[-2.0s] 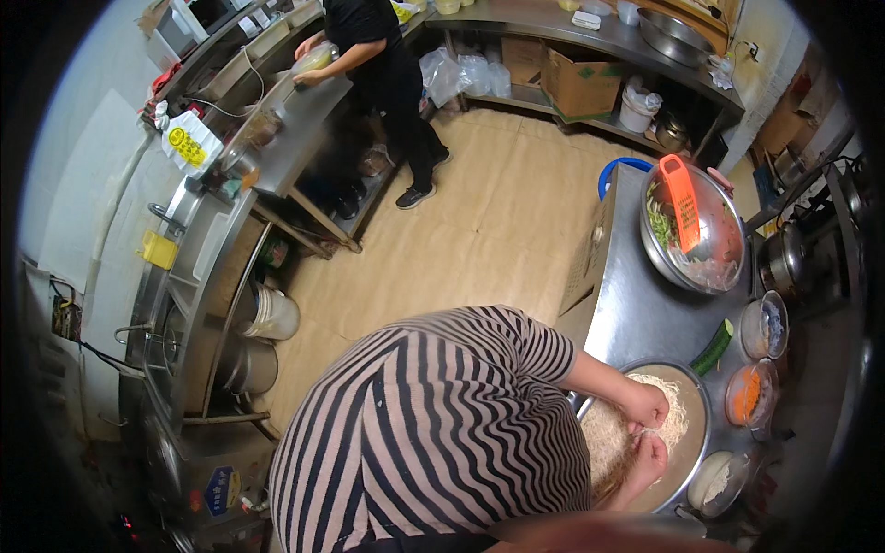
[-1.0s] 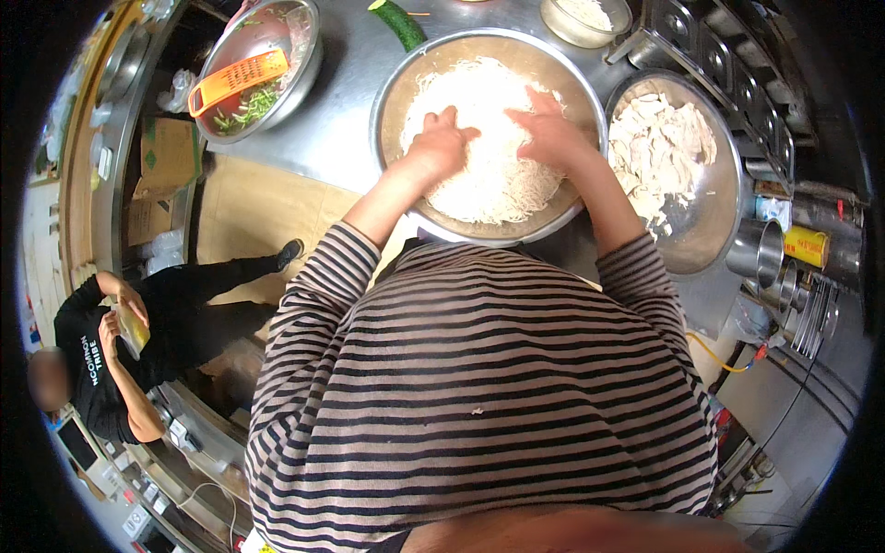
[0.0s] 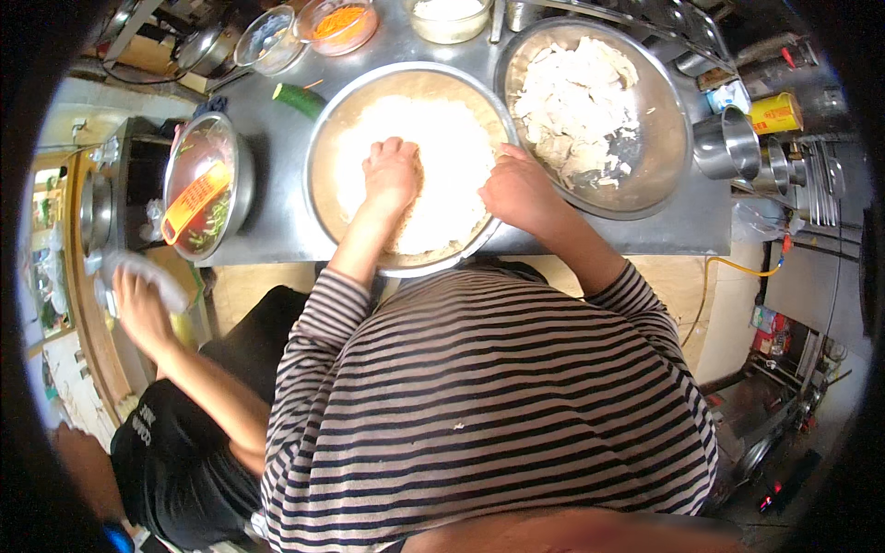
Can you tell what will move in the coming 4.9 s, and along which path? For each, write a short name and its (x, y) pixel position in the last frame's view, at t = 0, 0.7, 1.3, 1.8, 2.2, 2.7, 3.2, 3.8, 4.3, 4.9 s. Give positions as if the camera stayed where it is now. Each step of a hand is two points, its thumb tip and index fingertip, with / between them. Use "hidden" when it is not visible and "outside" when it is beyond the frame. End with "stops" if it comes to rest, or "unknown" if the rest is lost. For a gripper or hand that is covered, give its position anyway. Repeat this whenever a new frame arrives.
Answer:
pile of shredded chicken: (420, 176) (415, 170) (424, 179) (420, 174) (418, 164) (439, 166) (455, 163) stops
handful of cooked chicken: hidden hidden hidden hidden hidden (578, 166) (611, 160) (589, 141) (598, 147) (556, 129)
left hand: (418, 165)/(418, 159) (442, 204)/(460, 185) (419, 144)/(410, 136) (421, 208)/(426, 206) (446, 210)/(452, 172) (463, 183)/(455, 160) (497, 164)/(492, 146) (593, 135)/(595, 132) (589, 150)/(590, 146) (557, 132)/(559, 116)
right hand: (486, 191)/(500, 195) (484, 203)/(490, 198) (484, 201)/(493, 200) (482, 202)/(489, 200) (485, 201)/(483, 196) (589, 174)/(588, 159) (614, 153)/(605, 146) (592, 142)/(589, 124) (601, 146)/(589, 143) (592, 126)/(596, 110)

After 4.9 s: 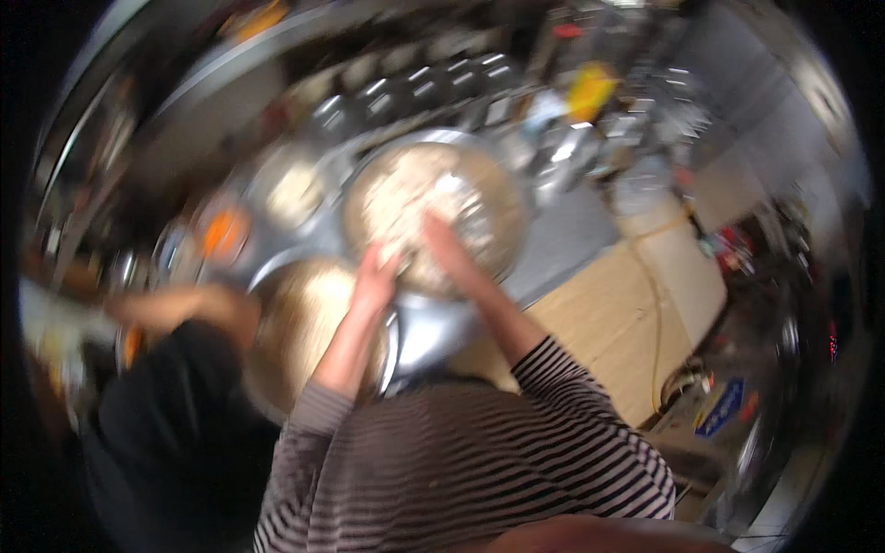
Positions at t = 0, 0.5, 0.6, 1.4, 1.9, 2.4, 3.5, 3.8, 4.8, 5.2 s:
handful of cooked chicken: (398, 252) (326, 296) (329, 295) (324, 306) (327, 315) (323, 324) (318, 318) stops
left hand: (398, 254)/(396, 240) (305, 292)/(316, 275) (317, 298)/(323, 279) (312, 309)/(318, 300) (324, 326)/(316, 320) (324, 327)/(317, 315) (320, 331)/(313, 315) (318, 334)/(307, 313) (317, 327)/(310, 315) (313, 325)/(307, 318)
right hand: (422, 232)/(424, 215) (342, 295)/(321, 288) (342, 280)/(323, 281) (332, 277)/(310, 298) (329, 313)/(324, 309) (334, 316)/(317, 311) (328, 316)/(318, 301) (328, 322)/(318, 309) (327, 315)/(319, 306) (323, 310)/(314, 304)

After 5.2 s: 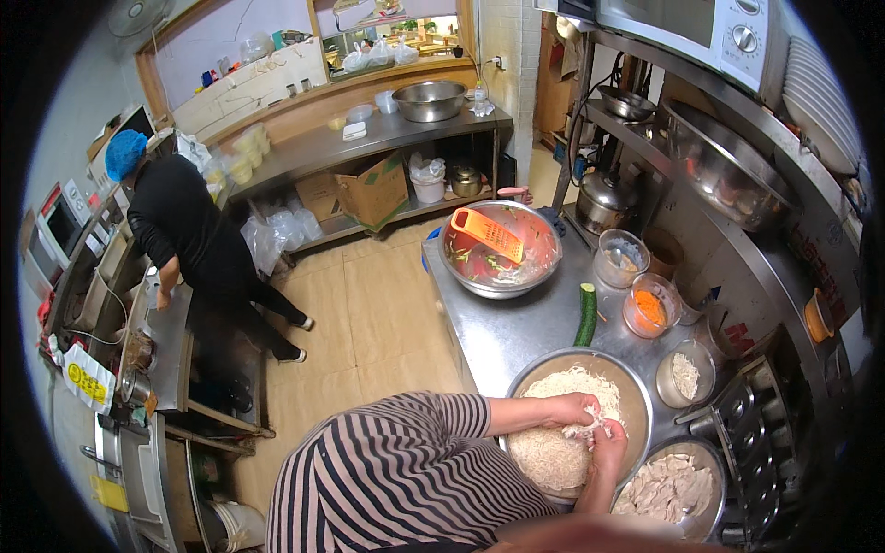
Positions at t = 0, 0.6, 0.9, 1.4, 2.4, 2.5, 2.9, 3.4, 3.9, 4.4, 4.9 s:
handful of cooked chicken: hidden hidden hidden hidden hidden hidden hidden hidden hidden (625, 529) (648, 538)
left hand: (591, 425)/(597, 419) (595, 427)/(603, 425) (592, 426)/(605, 420) (593, 426)/(599, 417) (566, 420)/(579, 411) (550, 431)/(564, 428) (567, 426)/(581, 424) (579, 432)/(588, 429) (552, 444)/(559, 448) (578, 452)/(577, 444) (579, 451)/(577, 444)
right hand: (596, 428)/(602, 420) (602, 426)/(612, 418) (599, 424)/(604, 417) (597, 424)/(603, 416) (591, 445)/(607, 432) (576, 453)/(582, 446) (573, 451)/(577, 454) (593, 444)/(596, 439) (638, 484)/(641, 481) (624, 531)/(630, 530) (641, 535)/(645, 533)

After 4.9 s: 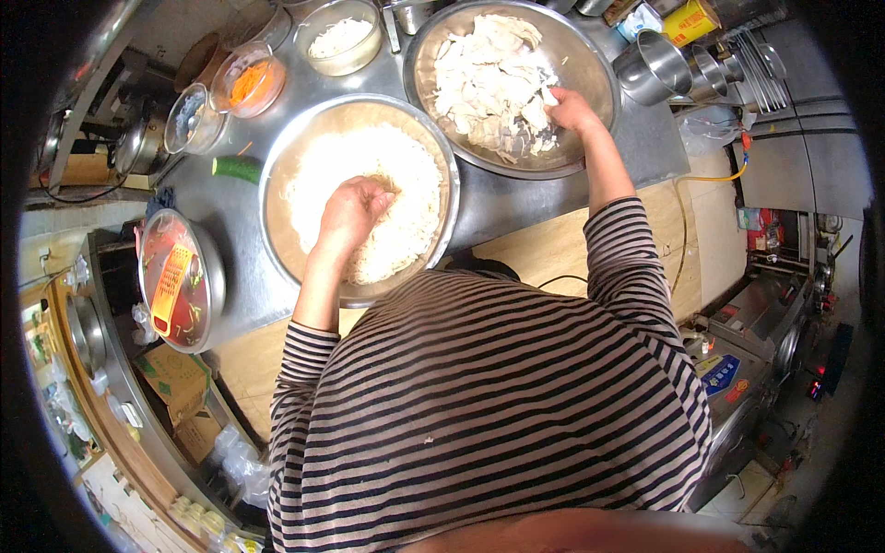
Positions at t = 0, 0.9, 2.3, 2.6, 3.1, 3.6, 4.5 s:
handful of cooked chicken: (549, 100) hidden (375, 155) (367, 158) (373, 167) (373, 168) (386, 166)
left hand: (389, 198)/(380, 200) (350, 136)/(346, 120) (370, 159)/(366, 155) (364, 167)/(359, 162) (369, 176)/(368, 163) (371, 181)/(365, 168) (381, 178)/(378, 170)
right hand: (541, 107)/(540, 101) (360, 133)/(337, 135) (374, 154)/(371, 147) (369, 168)/(363, 157) (373, 169)/(373, 163) (379, 169)/(380, 159) (392, 166)/(387, 155)

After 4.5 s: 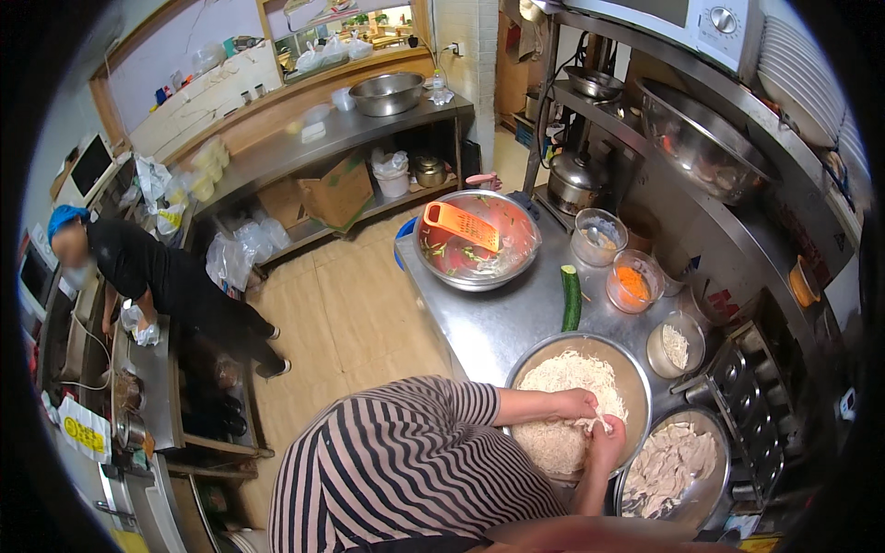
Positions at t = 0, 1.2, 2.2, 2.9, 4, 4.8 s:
left hand: (588, 420)/(593, 416) (586, 416)/(582, 416) (587, 417)/(592, 413) (586, 416)/(591, 413) (568, 401)/(575, 393) (548, 387)/(563, 387)
right hand: (595, 424)/(603, 418) (593, 421)/(599, 416) (595, 418)/(599, 410) (594, 422)/(597, 413) (607, 427)/(606, 421) (608, 446)/(609, 426)

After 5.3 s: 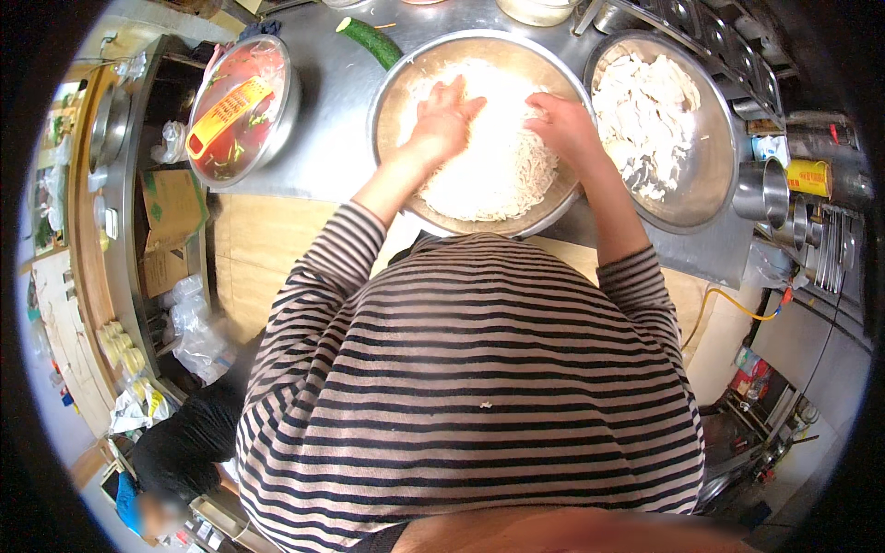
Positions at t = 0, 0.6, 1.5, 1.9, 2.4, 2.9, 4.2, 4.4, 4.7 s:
left hand: (468, 133)/(484, 105) (486, 172)/(506, 162) (503, 129)/(506, 121) (456, 126)/(457, 117) (435, 131)/(447, 113) (506, 160)/(518, 142) (504, 80)/(512, 84) (484, 67)/(495, 71) (477, 69)/(502, 73)
right hand: (534, 123)/(531, 100) (536, 138)/(531, 117) (533, 124)/(529, 121) (535, 132)/(515, 118) (532, 136)/(526, 115) (547, 142)/(539, 127) (532, 93)/(493, 85) (514, 94)/(482, 86) (527, 81)/(492, 71)

